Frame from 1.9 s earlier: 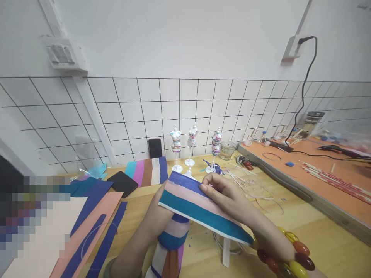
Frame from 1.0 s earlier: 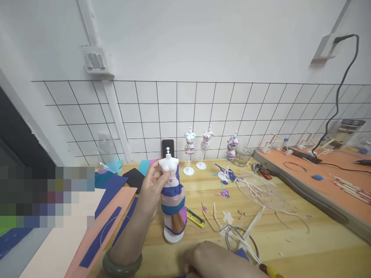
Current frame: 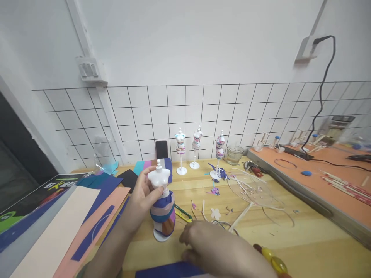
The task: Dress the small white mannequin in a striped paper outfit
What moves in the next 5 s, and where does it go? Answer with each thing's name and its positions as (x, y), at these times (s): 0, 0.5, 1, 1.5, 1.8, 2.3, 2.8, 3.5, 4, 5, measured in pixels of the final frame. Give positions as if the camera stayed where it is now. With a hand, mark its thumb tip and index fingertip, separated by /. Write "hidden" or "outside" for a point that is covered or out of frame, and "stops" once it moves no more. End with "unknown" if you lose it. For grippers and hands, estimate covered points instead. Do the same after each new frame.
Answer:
small white mannequin with striped skirt: (162, 202) (160, 211) (159, 208) stops
long thin white tape strip: hidden hidden hidden hidden hidden hidden hidden hidden (220, 234) (210, 252)
bunch of cream paper strip scraps: (239, 219) (239, 219) (239, 219) (239, 219) (239, 219) (239, 219) (239, 219) (226, 235) (217, 222) (212, 235)
left hand: (164, 183)/(159, 169) (161, 196)/(154, 176) (165, 205)/(155, 181) (154, 210)/(135, 185) (126, 206)/(135, 198) (153, 231)/(153, 252) (187, 243)/(193, 239) (198, 249)/(206, 251) (199, 249)/(205, 257) (221, 273)/(207, 227)
right hand: (186, 254)/(185, 254) (172, 222)/(168, 190) (171, 219)/(163, 193) (183, 201)/(179, 190) (201, 202)/(194, 195) (192, 194)/(203, 206) (215, 219)/(209, 213) (236, 238)/(217, 215) (226, 216)/(219, 223) (212, 232)/(206, 227)

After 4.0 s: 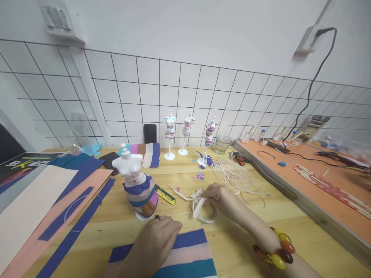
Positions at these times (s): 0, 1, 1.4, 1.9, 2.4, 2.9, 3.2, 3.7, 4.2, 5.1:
long thin white tape strip: (200, 214) (188, 230) (182, 228) (181, 233) (178, 230) (183, 239) (187, 219) (191, 222) (180, 231) (178, 216)
bunch of cream paper strip scraps: (198, 204) (191, 215) (195, 199) (202, 193) (205, 211) (212, 209) (216, 208) (221, 206) (224, 219) (253, 203)
left hand: (178, 227)/(183, 234) (196, 247)/(188, 208) (194, 234)/(187, 222) (190, 240)/(184, 225) (188, 239)/(184, 217) (196, 252)/(190, 238) (185, 232)/(188, 241) (181, 226)/(185, 235) (177, 232)/(180, 244) (169, 217)/(177, 217)
right hand: (207, 198)/(200, 205) (192, 211)/(187, 207) (200, 195)/(196, 189) (208, 186)/(204, 185) (206, 185)/(206, 176) (185, 223)/(180, 227) (193, 206)/(188, 209) (227, 175)/(224, 171) (218, 197)/(211, 186) (219, 177)/(218, 174)

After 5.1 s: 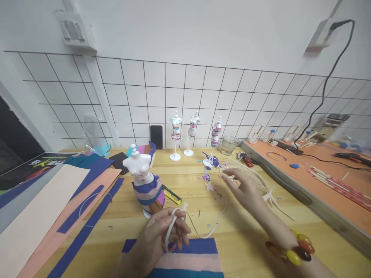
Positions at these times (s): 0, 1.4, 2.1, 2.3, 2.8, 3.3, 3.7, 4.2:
long thin white tape strip: (184, 215) (188, 241) (187, 208) (187, 208) (184, 199) (150, 188) (147, 182) (148, 181)
left hand: (176, 215)/(184, 216) (181, 234)/(182, 198) (183, 227)/(177, 217) (179, 222)/(183, 220) (167, 214)/(175, 221) (135, 193)/(139, 196) (133, 185)/(137, 186) (136, 184)/(137, 183)
right hand: (226, 178)/(225, 175) (193, 224)/(188, 225) (196, 222)/(196, 228) (197, 220)/(195, 226) (192, 209)/(190, 211) (162, 185)/(162, 185) (158, 180)/(160, 184) (159, 178)/(160, 181)

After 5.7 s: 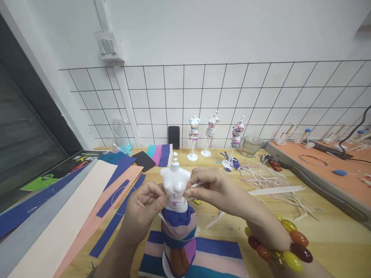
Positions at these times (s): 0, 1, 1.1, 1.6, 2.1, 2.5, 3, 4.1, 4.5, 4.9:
small white mannequin with striped skirt: (177, 215) (188, 212) (190, 213) (187, 219) (181, 202) (181, 199) (179, 186) (167, 192) (172, 190) (170, 199)
long thin white tape strip: (196, 186) (197, 183) (196, 183) (200, 196) (174, 236) (180, 239) (181, 213) (193, 216) (170, 216) (158, 224)
left hand: (167, 196)/(161, 199) (169, 192)/(175, 188) (169, 192)/(175, 188) (172, 195)/(176, 198) (168, 195)/(167, 199) (171, 202)/(174, 207) (179, 208)/(189, 209) (187, 213)/(199, 206) (170, 206)/(181, 201) (155, 189)/(157, 186)
right hand: (185, 194)/(185, 197) (184, 191)/(184, 189) (183, 192)/(179, 177) (184, 208)/(176, 170) (186, 197)/(183, 162) (184, 187)/(186, 158) (184, 177)/(189, 156) (184, 172)/(189, 165) (181, 176)/(184, 160) (180, 182)/(183, 160)

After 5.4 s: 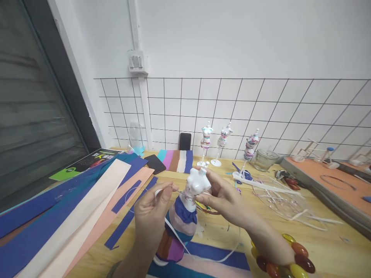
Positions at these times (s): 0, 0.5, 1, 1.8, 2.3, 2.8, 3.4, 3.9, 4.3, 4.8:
small white mannequin with striped skirt: (186, 210) (182, 217) (181, 220) (182, 219) (191, 213) (192, 213) (195, 211) (197, 212) (198, 216) (183, 211)
long thin white tape strip: (172, 229) (167, 228) (167, 234) (162, 200) (179, 234) (180, 231) (183, 230) (188, 230) (187, 230) (171, 233)
left hand: (170, 187)/(170, 185) (170, 184)/(173, 185) (177, 186)/(179, 191) (172, 188)/(175, 192) (178, 194)/(181, 196) (180, 191)/(182, 194) (180, 190)/(182, 194) (188, 197)/(189, 193) (188, 196)/(190, 196) (172, 184)/(176, 188)
right hand: (196, 195)/(191, 170) (196, 205)/(189, 174) (192, 211)/(185, 180) (180, 206)/(196, 166) (188, 195)/(202, 165) (190, 189)/(202, 164) (192, 190)/(201, 166) (193, 191)/(203, 170) (191, 192)/(202, 172) (196, 185)/(197, 174)

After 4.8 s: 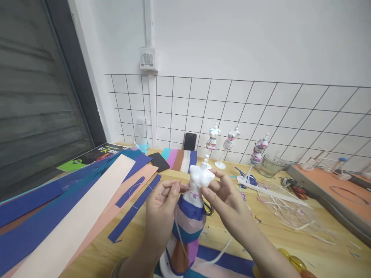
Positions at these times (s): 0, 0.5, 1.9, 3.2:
small white mannequin with striped skirt: (191, 210) (194, 192) (182, 194) (180, 196)
long thin white tape strip: (179, 232) (197, 234) (174, 222) (164, 216)
left hand: (180, 182)/(183, 187) (202, 218)/(215, 216) (186, 190)/(182, 176) (185, 186)/(178, 170)
right hand: (205, 186)/(206, 174) (209, 180)/(215, 172) (192, 199)/(192, 186) (199, 195)/(198, 198)

